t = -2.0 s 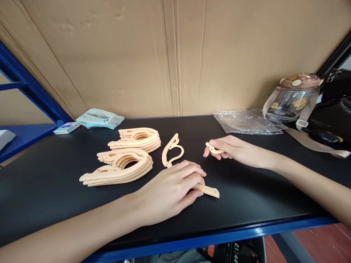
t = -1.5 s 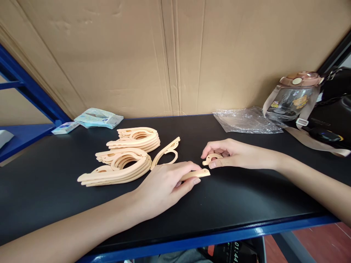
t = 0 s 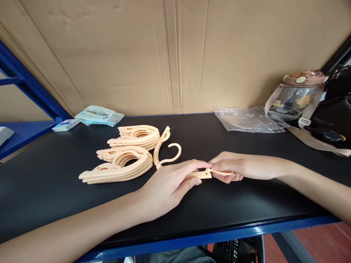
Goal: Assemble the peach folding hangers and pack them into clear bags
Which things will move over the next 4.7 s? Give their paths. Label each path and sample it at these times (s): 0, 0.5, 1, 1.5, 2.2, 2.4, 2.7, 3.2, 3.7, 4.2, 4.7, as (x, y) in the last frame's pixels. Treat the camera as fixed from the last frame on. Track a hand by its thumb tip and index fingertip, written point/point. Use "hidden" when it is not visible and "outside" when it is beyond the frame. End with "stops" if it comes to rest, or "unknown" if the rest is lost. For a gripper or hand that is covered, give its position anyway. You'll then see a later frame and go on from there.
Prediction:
peach folding hanger: (165, 160) (167, 162) (169, 162) (190, 173) (193, 168) (197, 164) (194, 162) (193, 161) (197, 164) (210, 174) (203, 174)
small peach hanger end piece: (220, 172) (217, 179) (220, 181) (232, 166) (223, 134) (232, 117) (229, 116) (206, 135) (216, 145) (206, 154) (189, 164)
left hand: (197, 178)/(210, 168) (198, 178)/(207, 174) (197, 179)/(205, 171) (195, 168)/(195, 162) (192, 170)/(190, 153) (191, 170)/(195, 155) (188, 167)/(193, 155) (188, 165)/(192, 155) (189, 168)/(196, 156) (189, 171)/(207, 162) (201, 194)/(200, 151)
right hand: (210, 170)/(231, 175) (209, 174)/(224, 187) (210, 175)/(223, 189) (219, 183)/(226, 181) (221, 144)/(217, 149) (230, 133)/(222, 134) (228, 132)/(219, 128) (224, 139)/(218, 144) (222, 143)/(211, 146) (211, 147)/(206, 145) (209, 156)/(198, 148)

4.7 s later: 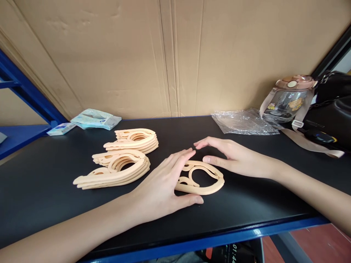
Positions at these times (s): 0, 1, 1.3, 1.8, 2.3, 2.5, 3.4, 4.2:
peach folding hanger: (200, 178) (110, 159) (109, 162) stops
left hand: (199, 197)/(197, 154) (106, 168)/(108, 141) (110, 172)/(111, 144) (111, 174)/(112, 146) (156, 190)/(163, 159) (197, 194)/(198, 168) (194, 169)/(191, 151) (195, 169)/(190, 150)
right hand: (206, 159)/(195, 151) (206, 158)/(199, 154) (206, 159)/(200, 155) (207, 161)/(200, 156) (208, 162)/(201, 158) (207, 162)/(200, 157) (208, 159)/(202, 143) (209, 159)/(202, 143)

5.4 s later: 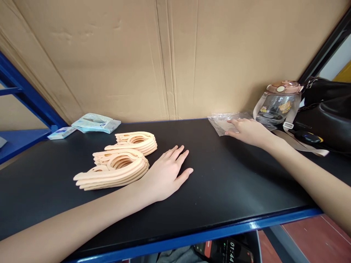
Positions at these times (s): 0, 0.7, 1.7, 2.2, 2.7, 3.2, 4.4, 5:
clear plastic bag: (233, 124) (199, 139) (199, 137) (207, 154) (213, 169) (211, 176) (209, 179) (209, 180)
left hand: (191, 169)/(187, 152) (177, 155)/(180, 131) (166, 170)/(190, 149) (167, 163)/(187, 150) (177, 178)/(191, 164) (189, 185)/(188, 160) (192, 181)/(182, 149) unknown
right hand: (227, 131)/(228, 122) (211, 152)/(205, 154) (228, 133)/(224, 138) (222, 152)/(215, 159) (224, 147)/(224, 149) (211, 145)/(220, 150) (198, 191)/(181, 163) (201, 183)/(183, 160)

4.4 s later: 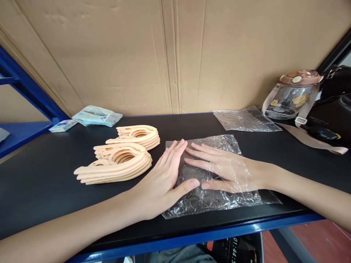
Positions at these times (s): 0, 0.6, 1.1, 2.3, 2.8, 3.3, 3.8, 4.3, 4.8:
peach folding hanger: (114, 157) (114, 157) (114, 157) (114, 157) (114, 157) (112, 160) (106, 170) (106, 171) (167, 105)
stack of peach folding hangers: (115, 164) (115, 164) (115, 164) (115, 164) (115, 164) (113, 166) (107, 176) (107, 177) (167, 112)
clear plastic bag: (217, 177) (217, 177) (211, 182) stops
right hand: (203, 188)/(185, 158) (206, 180)/(187, 155) (228, 125)/(223, 131) (149, 145)/(151, 142) (140, 176)/(127, 153) (142, 177)/(139, 167) (136, 179)/(133, 172) (133, 185)/(131, 174) (185, 125)/(178, 112)

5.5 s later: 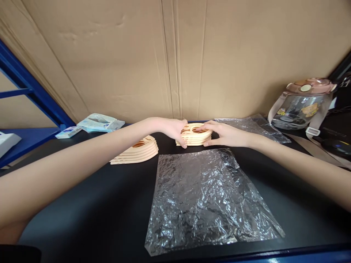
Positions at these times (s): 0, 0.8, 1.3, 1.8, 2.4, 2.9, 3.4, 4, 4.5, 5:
peach folding hanger: (194, 130) (196, 124) (253, 166) (247, 171) (233, 175) (215, 174) (198, 174) (192, 174) (188, 176) (188, 172)
clear plastic bag: (206, 199) (206, 199) (208, 198) (207, 202) (212, 206) (214, 206) (215, 205) (214, 200) (216, 203) (219, 201)
right hand: (204, 146)/(195, 131) (197, 136)/(191, 113) (255, 178)/(238, 147) (252, 181)/(232, 150) (246, 191)/(233, 159) (228, 190)/(223, 162) (221, 177)/(216, 153) (215, 180)/(210, 156) (218, 178)/(211, 155) (233, 151)/(224, 141)

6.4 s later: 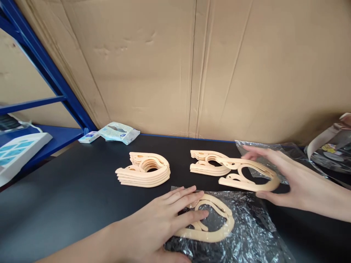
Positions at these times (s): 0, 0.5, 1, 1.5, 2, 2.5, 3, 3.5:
clear plastic bag: (233, 234) (233, 234) outside outside outside outside outside outside
peach folding hanger: (248, 174) (252, 202) (258, 242) outside outside outside outside outside
left hand: outside/(210, 214) outside/(207, 202) outside/(207, 208) outside/(211, 214) outside/(218, 240) outside/(218, 242) outside/(214, 238) (190, 244)/(203, 201)

